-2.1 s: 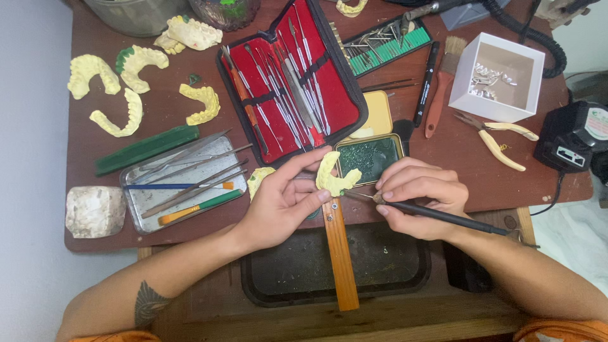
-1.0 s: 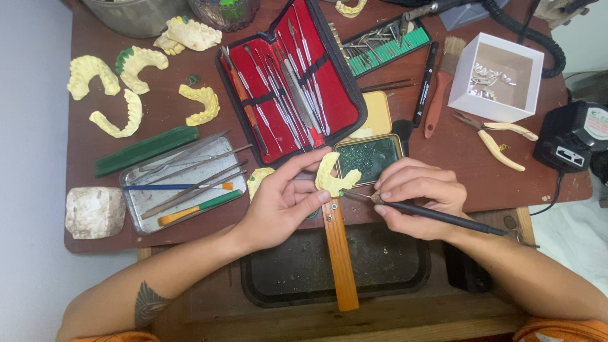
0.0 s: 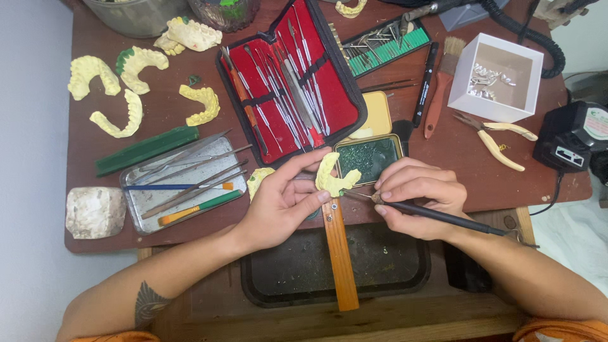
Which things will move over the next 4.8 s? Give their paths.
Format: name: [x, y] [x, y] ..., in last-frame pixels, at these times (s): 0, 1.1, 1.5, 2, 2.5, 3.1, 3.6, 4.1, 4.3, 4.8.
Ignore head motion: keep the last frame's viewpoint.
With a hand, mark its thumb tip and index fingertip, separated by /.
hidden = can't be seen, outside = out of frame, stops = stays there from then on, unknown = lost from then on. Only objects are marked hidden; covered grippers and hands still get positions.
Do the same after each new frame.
yellow dental arch cast with green wax spot: [333, 182] [331, 188] [332, 195] [333, 191] [333, 189] stops
black electric wax carving pen: [432, 214] [454, 187] stops
left hand: [327, 194]/[327, 149] [329, 204]/[329, 172] [335, 213]/[328, 188] [335, 210]/[332, 181] [332, 208]/[332, 177] [333, 208]/[333, 177] [334, 207]/[333, 176] [333, 207]/[334, 173] [332, 206]/[334, 171] [332, 204]/[335, 167]
right hand: [372, 201]/[381, 202] [392, 170]/[402, 169] [391, 171]/[401, 172] stops

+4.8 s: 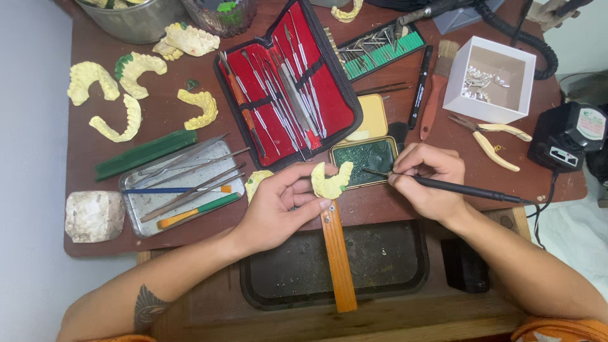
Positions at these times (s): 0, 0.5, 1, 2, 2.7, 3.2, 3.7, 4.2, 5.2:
left hand: [329, 205]/[331, 169] [327, 199]/[328, 160] [325, 196]/[322, 155] [324, 196]/[322, 151] [324, 196]/[322, 151] [324, 196]/[322, 153] [324, 196]/[322, 153] [324, 196]/[323, 154] [320, 192]/[307, 136]

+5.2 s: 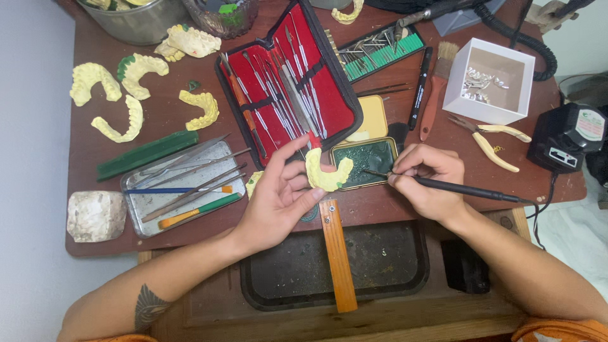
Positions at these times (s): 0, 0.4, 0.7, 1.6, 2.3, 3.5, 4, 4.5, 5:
black electric wax carving pen: [446, 185] [453, 200] [428, 215] stops
left hand: [321, 192]/[307, 137] [320, 191]/[320, 144] [320, 192]/[324, 146] stops
right hand: [389, 171]/[395, 175] [405, 187]/[416, 181] [375, 208]/[383, 203] [373, 207]/[382, 202] stops

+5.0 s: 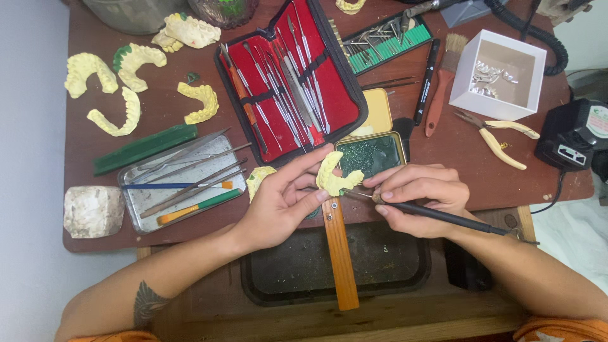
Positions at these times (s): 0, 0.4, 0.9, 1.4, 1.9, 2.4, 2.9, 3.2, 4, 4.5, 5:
black electric wax carving pen: [433, 213] [434, 213] [433, 213] [433, 213] [433, 213] [434, 213] [445, 206] [453, 201] [452, 188] stops
left hand: [327, 193]/[329, 145] [326, 194]/[330, 146] [327, 194]/[330, 147] [327, 194]/[331, 146] [328, 194]/[330, 147] [327, 194]/[330, 146] [326, 195]/[329, 149] [328, 202]/[331, 169] [325, 197]/[318, 143] stops
right hand: [374, 204]/[383, 202] [374, 205]/[382, 201] [373, 205]/[382, 201] [376, 204]/[385, 201] [374, 204]/[382, 202] [376, 204]/[385, 201] [393, 199]/[402, 191] [405, 194]/[417, 185] [392, 170]/[399, 171] stops

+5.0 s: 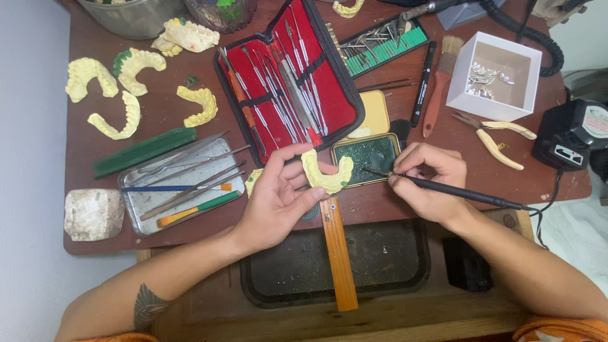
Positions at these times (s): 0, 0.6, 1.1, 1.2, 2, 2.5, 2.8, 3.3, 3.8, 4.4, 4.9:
left hand: [321, 191]/[313, 145] [316, 183]/[312, 132] [318, 184]/[315, 135] [317, 185]/[316, 135] [323, 190]/[317, 136] stops

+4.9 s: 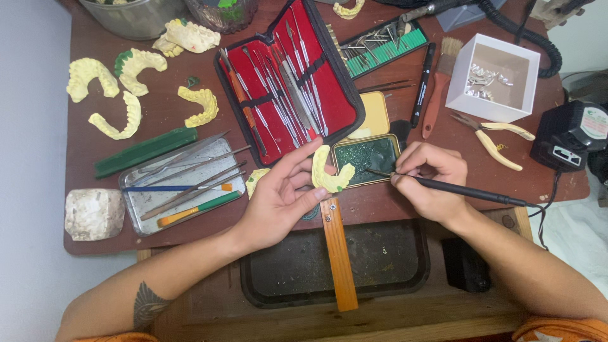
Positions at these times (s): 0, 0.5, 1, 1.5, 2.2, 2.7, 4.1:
yellow dental arch cast with green wax spot: [329, 181] [329, 181] [329, 181] [330, 180] [330, 184] [328, 193] [327, 198]
black electric wax carving pen: [449, 188] [450, 188] [450, 188] [462, 196] [431, 207] [440, 203] [429, 203]
left hand: [324, 192]/[320, 140] [324, 193]/[319, 140] [324, 192]/[319, 141] [323, 191]/[320, 141] [324, 190]/[319, 143] [326, 205]/[314, 153] [326, 201]/[312, 175]
right hand: [392, 170]/[401, 176] [392, 170]/[399, 176] [391, 171]/[399, 175] [404, 178]/[415, 176] [385, 207]/[392, 198] [401, 209]/[410, 193] [385, 211]/[396, 198]

